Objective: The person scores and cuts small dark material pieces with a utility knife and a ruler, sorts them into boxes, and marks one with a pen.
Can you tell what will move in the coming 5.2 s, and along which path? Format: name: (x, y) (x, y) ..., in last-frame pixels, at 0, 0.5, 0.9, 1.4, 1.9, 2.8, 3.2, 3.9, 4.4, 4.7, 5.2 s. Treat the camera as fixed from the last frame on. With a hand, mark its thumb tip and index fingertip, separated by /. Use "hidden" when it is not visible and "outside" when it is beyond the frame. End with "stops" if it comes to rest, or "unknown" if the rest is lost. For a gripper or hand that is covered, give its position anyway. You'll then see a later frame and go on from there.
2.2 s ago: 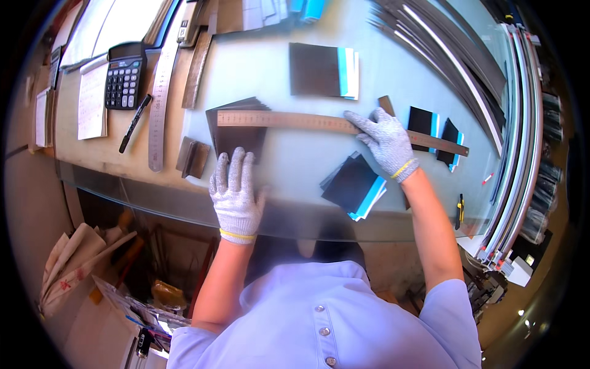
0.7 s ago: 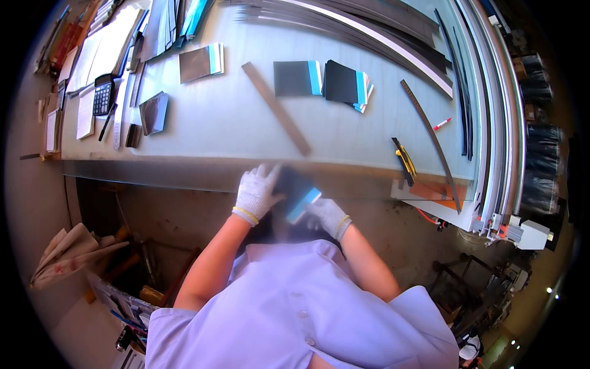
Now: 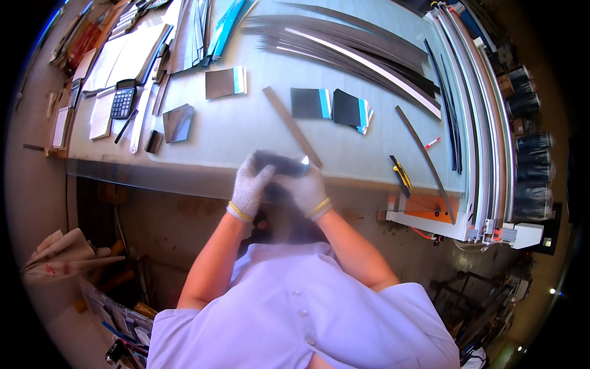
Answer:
short brown metal straightedge: (292, 125) (292, 125) (292, 125) (292, 125) (292, 125) (292, 125) (292, 125) (292, 125) (291, 124) (241, 145) (239, 145)
stack of dark sheets with blue edge: (280, 166) (275, 164) (280, 163) (274, 179) (284, 161) (303, 146) (293, 148) (243, 147) (243, 148) (245, 144) (245, 144)
left hand: (271, 167)/(273, 154) (270, 166)/(270, 156) (268, 165)/(270, 156) (265, 173)/(269, 166) (268, 164)/(269, 160) (284, 154)/(281, 151) (274, 161)/(272, 155) (234, 155)/(232, 147) (231, 157)/(229, 147) (230, 157)/(230, 146) (227, 162)/(231, 137)
right hand: (273, 179)/(285, 161) (281, 168)/(281, 158) (280, 170)/(280, 169) (287, 172)/(283, 168) (279, 174)/(278, 171) (316, 157)/(313, 156) (302, 160)/(301, 158) (253, 148)/(257, 147) (308, 157)/(313, 152) (267, 173)/(266, 162) (268, 191)/(271, 171)

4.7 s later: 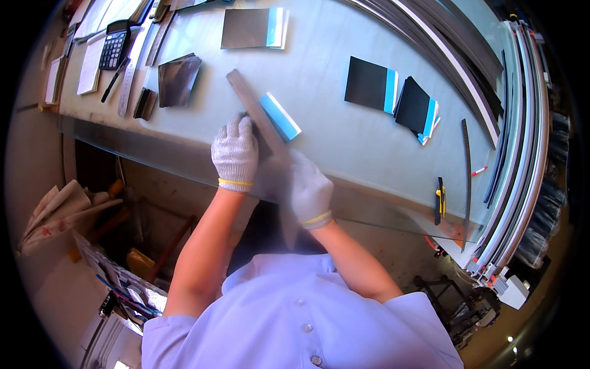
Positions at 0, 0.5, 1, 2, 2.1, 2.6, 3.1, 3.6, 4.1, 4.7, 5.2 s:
yellow and black utility knife: (440, 200) (440, 200) (440, 200) (440, 200) (440, 200) (440, 200) (440, 200) (440, 200) (440, 200) (359, 138) (277, 125)
left hand: (247, 132)/(248, 119) (241, 140)/(251, 108) (239, 140)/(251, 108) (238, 139)/(249, 107) (238, 138)/(249, 107) (238, 139)/(250, 107) (238, 138)/(248, 108) (265, 156)/(244, 103) (258, 154)/(240, 100) (261, 147)/(246, 101) (258, 134)/(250, 104)
right hand: (293, 166)/(295, 152) (290, 186)/(298, 163) (290, 185)/(297, 164) (300, 186)/(297, 169) (300, 185)/(296, 169) (300, 185)/(294, 171) (299, 186)/(294, 171) (298, 181)/(295, 166) (418, 189)/(431, 181) (360, 155)/(367, 134) (286, 140)/(278, 108)

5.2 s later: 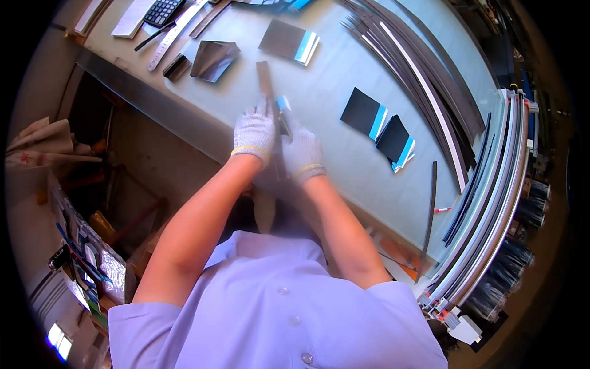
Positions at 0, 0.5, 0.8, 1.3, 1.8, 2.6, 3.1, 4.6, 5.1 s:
yellow and black utility knife: (284, 123) (289, 168) (281, 106) (296, 147) (292, 170) (294, 132) (292, 166) (296, 130) (342, 165)
left hand: (263, 127)/(265, 101) (267, 148)/(264, 100) (266, 143)/(264, 99) (267, 146)/(264, 100) (267, 148)/(264, 101) (266, 144)/(264, 100) (265, 143)/(264, 102) (265, 144)/(264, 100) (267, 147)/(264, 99)
right hand: (285, 138)/(287, 110) (296, 186)/(296, 160) (286, 125)/(290, 100) (295, 159)/(294, 134) (298, 180)/(298, 154) (296, 149)/(296, 124) (297, 181)/(297, 157) (296, 144)/(295, 120) (338, 178)/(348, 161)

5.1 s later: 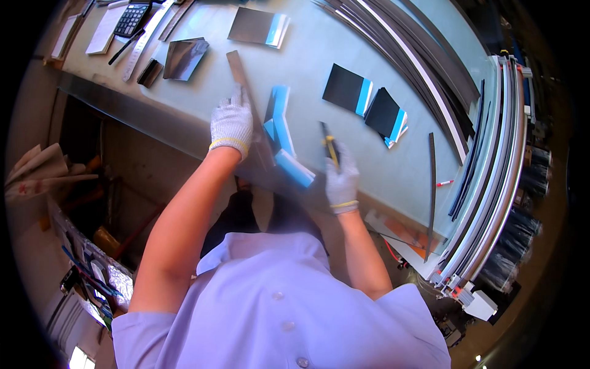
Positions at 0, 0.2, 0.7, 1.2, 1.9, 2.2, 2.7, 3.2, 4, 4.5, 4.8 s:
short brown metal straightedge: (250, 110) (250, 109) (242, 123) (340, 129) (410, 196) stops
stack of dark sheets with blue edge: (255, 124) (255, 124) (240, 140) (228, 153) (176, 73) (178, 48) stops
stack of dark sheets with blue edge: (386, 116) (386, 116) (386, 116) (386, 116) (386, 116) (386, 116) (386, 116) (386, 116) (385, 115) (355, 168) (333, 202)
yellow and black utility knife: (330, 146) (361, 155) (405, 200) stops
blue and white offcut strips: (284, 138) (284, 138) (284, 138) (284, 138) (284, 138) (293, 122) (294, 130) (309, 128) (399, 186) stops
left hand: (251, 138)/(241, 88) (251, 135)/(240, 88) (246, 153)/(233, 118) (221, 163)/(206, 141) (166, 97)/(168, 99) (225, 99)/(226, 83) (276, 136)/(281, 104) (245, 139)/(246, 118) (246, 138)/(246, 121) (248, 139)/(247, 121) (251, 135)/(249, 120)
right hand: (328, 160)/(337, 141) (353, 170)/(366, 158) (269, 157)/(275, 141) (336, 174)/(338, 169) (317, 159)/(335, 139) (300, 141)/(325, 122) (291, 135)/(302, 124) (269, 142)/(279, 123) (370, 144)/(398, 125) (338, 186)/(360, 154) (335, 217)/(337, 189)

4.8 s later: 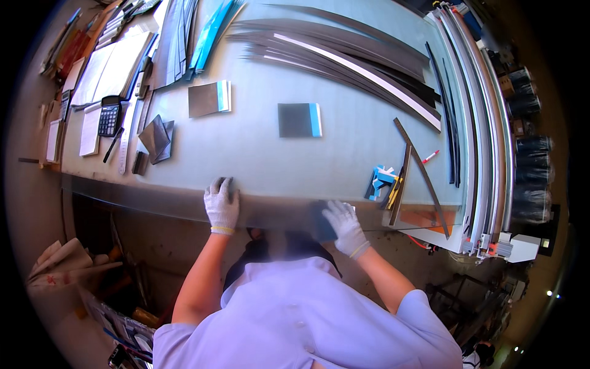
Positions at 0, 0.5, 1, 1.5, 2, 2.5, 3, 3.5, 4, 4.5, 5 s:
stack of dark sheets with blue edge: (326, 220) (294, 177) (290, 173) (291, 170) (295, 115) (296, 126) (284, 168) (285, 177) (281, 170) (282, 182) (278, 193)
stack of dark sheets with blue edge: (301, 120) (301, 120) (301, 120) (301, 120) (301, 120) (299, 131) (285, 169) (285, 178) (280, 172) (282, 183) (278, 194)
left hand: (237, 190)/(230, 178) (287, 185)/(287, 186) (281, 179)/(276, 163) (286, 158)/(290, 157) (285, 124)/(268, 113) (295, 138)/(290, 137) (276, 173)/(272, 159) (275, 180)/(272, 162) (275, 175)/(274, 163) (266, 180)/(270, 173) (266, 182)/(273, 174)
right hand: (335, 232)/(325, 208) (312, 193)/(320, 155) (304, 174)/(306, 161) (282, 170)/(290, 163) (306, 127)/(318, 112) (303, 143)/(317, 123) (291, 171)/(294, 158) (281, 182)/(291, 167) (284, 174)/(288, 160) (296, 181)/(292, 173) (295, 182)/(292, 175)

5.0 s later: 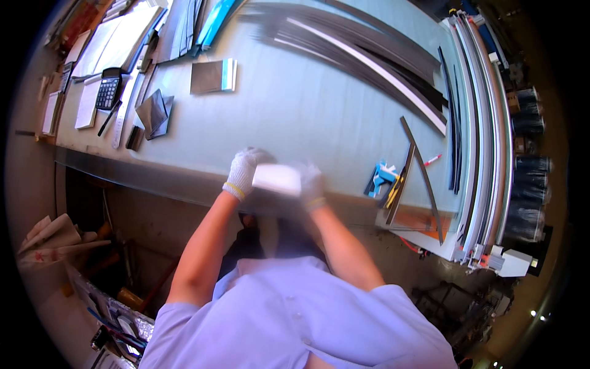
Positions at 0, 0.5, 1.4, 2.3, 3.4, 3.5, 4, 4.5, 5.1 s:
short brown metal straightedge: (401, 184) (401, 184) (401, 184) (401, 184) (343, 153) (275, 145) (251, 142) stops
stack of dark sheets with blue edge: (277, 180) (291, 162) (309, 164) (255, 147) stops
stack of dark sheets with blue edge: (277, 181) (290, 164) (307, 166) (256, 147) stops
left hand: (265, 167)/(273, 159) (274, 165)/(272, 158) (294, 189)/(290, 178) (237, 147)/(240, 139) (242, 146)/(244, 141) (241, 146)/(243, 141) (239, 148)/(245, 133) (236, 151)/(248, 130) (234, 152)/(247, 130)
right hand: (295, 170)/(293, 163) (308, 186)/(301, 178) (312, 175)/(305, 166) (282, 146)/(286, 146) (347, 191)/(344, 193) (296, 183)/(297, 180) (269, 194)/(278, 175) stops

